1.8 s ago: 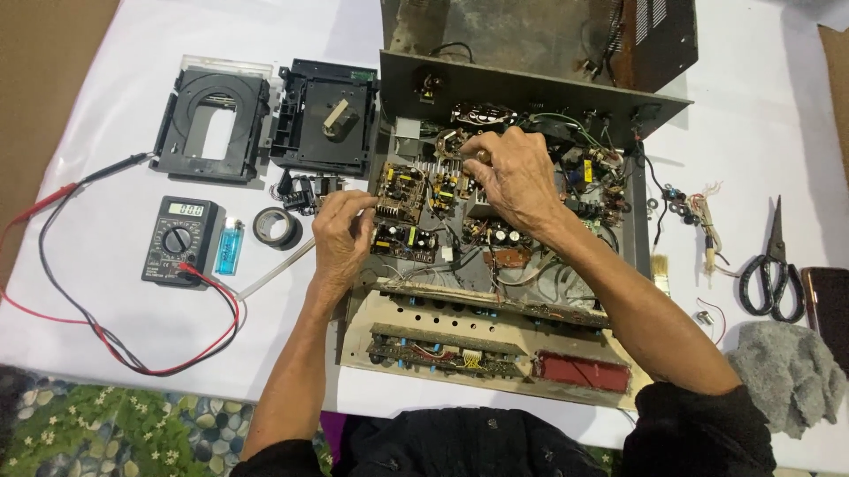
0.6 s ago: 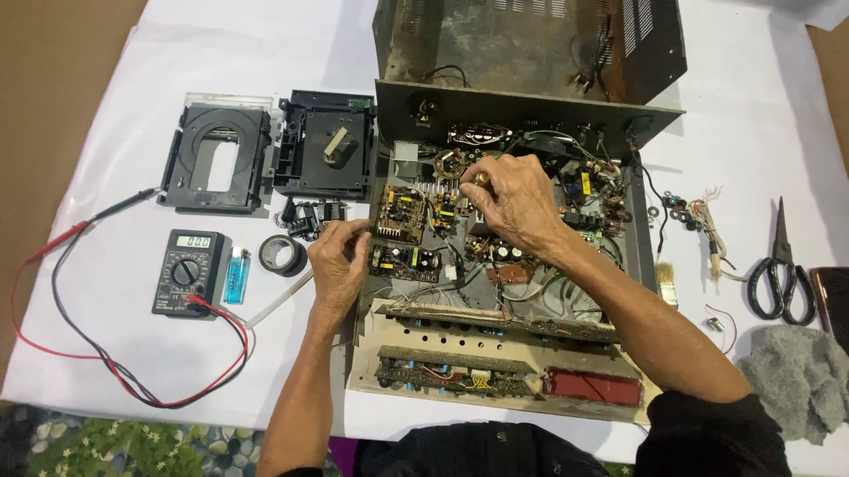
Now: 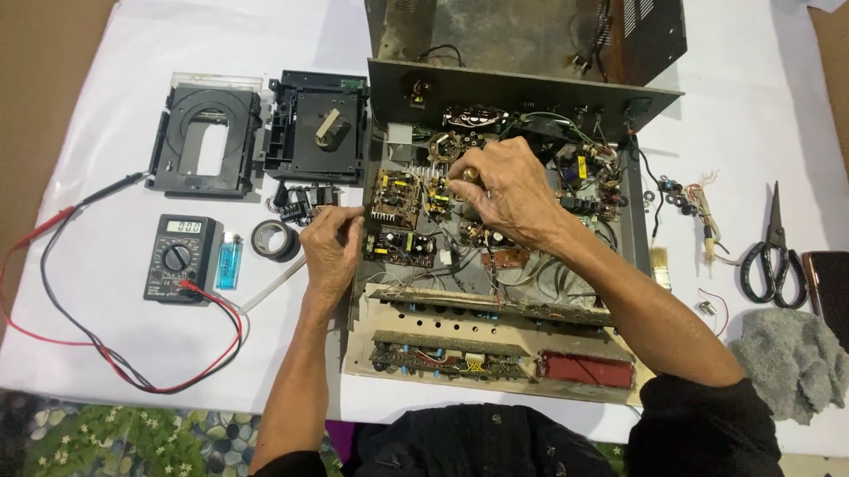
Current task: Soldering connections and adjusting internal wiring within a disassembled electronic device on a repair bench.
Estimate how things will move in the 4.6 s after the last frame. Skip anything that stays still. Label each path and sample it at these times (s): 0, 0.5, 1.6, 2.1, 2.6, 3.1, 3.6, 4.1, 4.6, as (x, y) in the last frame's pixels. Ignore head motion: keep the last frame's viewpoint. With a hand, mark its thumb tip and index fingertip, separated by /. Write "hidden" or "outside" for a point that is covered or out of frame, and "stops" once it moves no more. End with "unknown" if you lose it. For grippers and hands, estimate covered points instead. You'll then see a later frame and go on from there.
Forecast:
thin metal tool with brass cap: (468, 175) (464, 179) (465, 177) (477, 166) (526, 154) (514, 147) (508, 148) (510, 148) (538, 144)
right hand: (449, 185)/(454, 177) (447, 188)/(455, 178) (447, 186)/(456, 176) (456, 168)/(463, 167) (512, 163)/(517, 155) (509, 159)/(505, 143) (505, 158)/(502, 143) (504, 159)/(502, 141) (532, 153)/(527, 142)

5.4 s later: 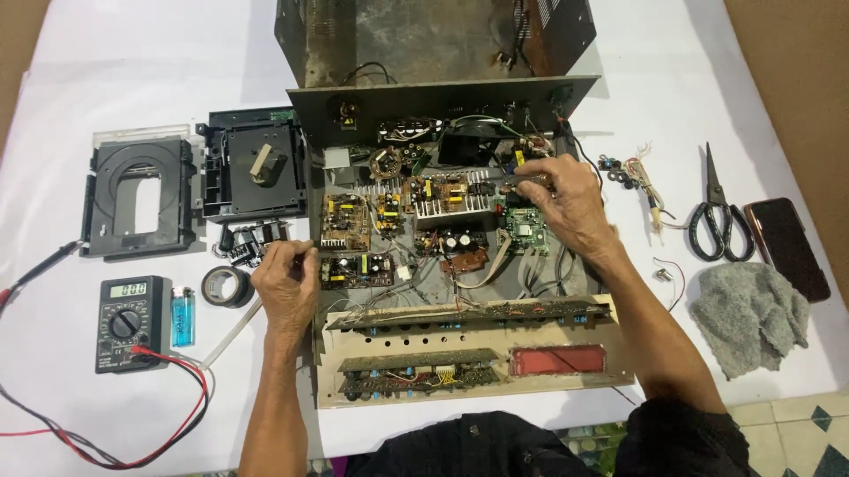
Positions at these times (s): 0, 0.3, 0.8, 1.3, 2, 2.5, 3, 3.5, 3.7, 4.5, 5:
thin metal tool with brass cap: (529, 180) (527, 183) (574, 176) (566, 177) (525, 184) (481, 202) (477, 203) (465, 240) (454, 255) (469, 250) (468, 250)
right hand: (523, 180)/(519, 169) (520, 185)/(515, 172) (567, 176)/(565, 165) (562, 178)/(561, 169) (506, 186)/(511, 187) (473, 212)/(476, 189) (474, 214)/(472, 194) (476, 252)/(475, 243) (485, 257)/(481, 262) (483, 271)/(494, 257) (491, 275)/(495, 258)

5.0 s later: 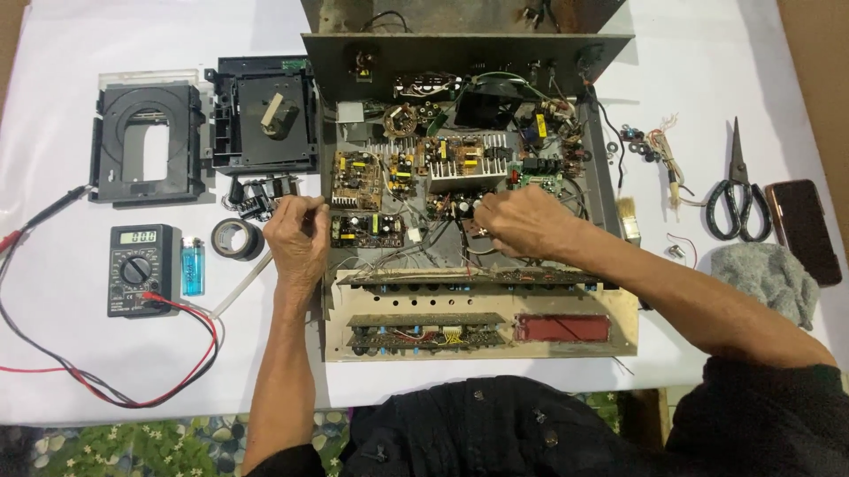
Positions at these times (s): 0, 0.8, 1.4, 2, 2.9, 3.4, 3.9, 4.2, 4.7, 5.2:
thin metal tool with brass cap: (478, 215) (469, 220) (646, 180) (649, 205) (587, 187) (587, 183) (582, 182) (611, 205) (619, 218) (618, 224)
right hand: (499, 241)/(504, 224) (477, 243)/(488, 226) (613, 164)/(607, 168) (645, 195)/(631, 197) (578, 190)/(577, 177) (581, 182)/(578, 174) (579, 179)/(576, 172) (600, 194)/(595, 193) (596, 206)/(593, 207) (606, 209)/(602, 209)

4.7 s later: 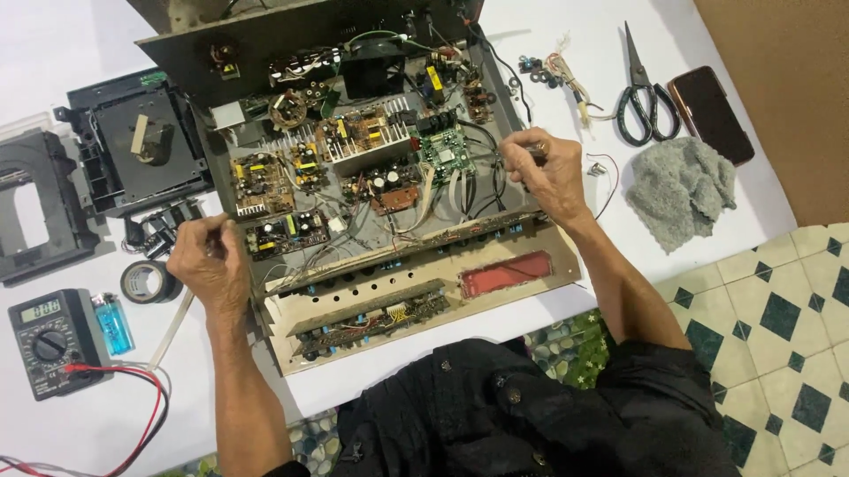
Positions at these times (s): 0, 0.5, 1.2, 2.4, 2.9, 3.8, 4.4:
thin metal tool with brass cap: (527, 151) (529, 158) (702, 174) (700, 229) (684, 176) (500, 101) (511, 95)
gray cloth rag: (681, 191) (681, 191) (647, 180) (667, 186) (650, 202) stops
right hand: (502, 145)/(500, 147) (512, 146)/(510, 147) (711, 169)/(689, 157) (653, 184)/(668, 185) (665, 176)/(672, 170) (480, 105)/(489, 92) (495, 98)/(500, 88)

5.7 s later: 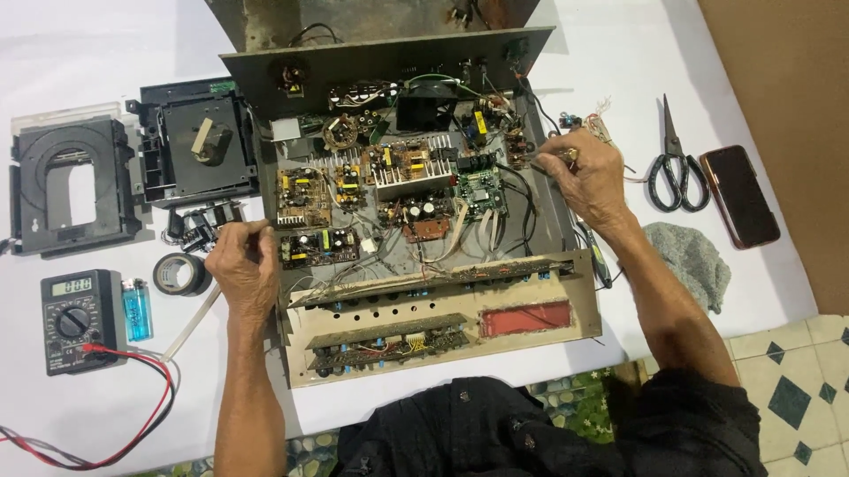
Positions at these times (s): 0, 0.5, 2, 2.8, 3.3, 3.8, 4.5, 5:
thin metal tool with brass cap: (557, 154) (557, 152) (402, 214) (421, 227) (427, 213) (412, 220) (414, 226) (422, 217)
white plastic wire connector: (369, 245) (369, 245) (342, 223) (352, 226) (359, 227) (364, 232) (370, 228) (370, 229)
left hand: (263, 229)/(264, 228) (263, 229)/(264, 230) (328, 227)/(334, 223) (359, 229)/(364, 225) (350, 228)/(354, 226) (358, 224)/(355, 222) (361, 219)/(360, 218) (364, 219)/(357, 217)
right hand: (540, 151)/(543, 150) (543, 150)/(545, 146) (389, 228)/(381, 220) (412, 236)/(404, 227) (414, 222)/(407, 213) (405, 230)/(396, 222) (406, 237)/(400, 228) (415, 226)/(407, 217)

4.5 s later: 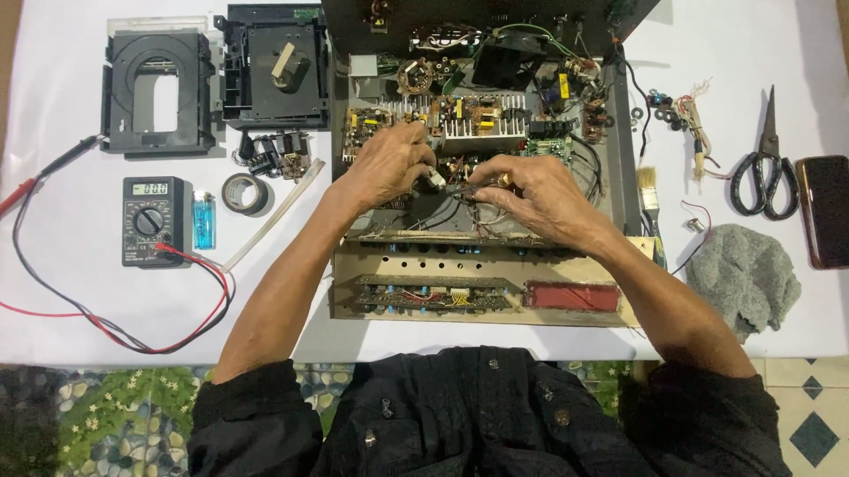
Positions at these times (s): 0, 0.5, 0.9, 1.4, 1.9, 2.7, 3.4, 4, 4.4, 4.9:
thin metal tool with brass cap: (487, 183) (497, 175) (493, 169) (472, 169) (482, 165) (483, 162) (484, 151) (418, 149) (429, 137) (427, 146)
left hand: (424, 171)/(424, 170) (426, 172)/(420, 169) (416, 166)/(420, 160) (345, 176)/(345, 175) (332, 187)/(333, 187) (324, 178)/(328, 180) (329, 179)/(334, 181) (330, 181)/(333, 182) (328, 175)/(330, 171) (334, 159)/(331, 145)
right hand: (477, 193)/(471, 183) (488, 183)/(481, 173) (486, 174)/(478, 164) (458, 181)/(457, 173) (466, 175)/(464, 168) (469, 166)/(466, 163) (465, 159)/(465, 156) (410, 158)/(414, 154) (417, 142)/(421, 140) (414, 154)/(417, 150)

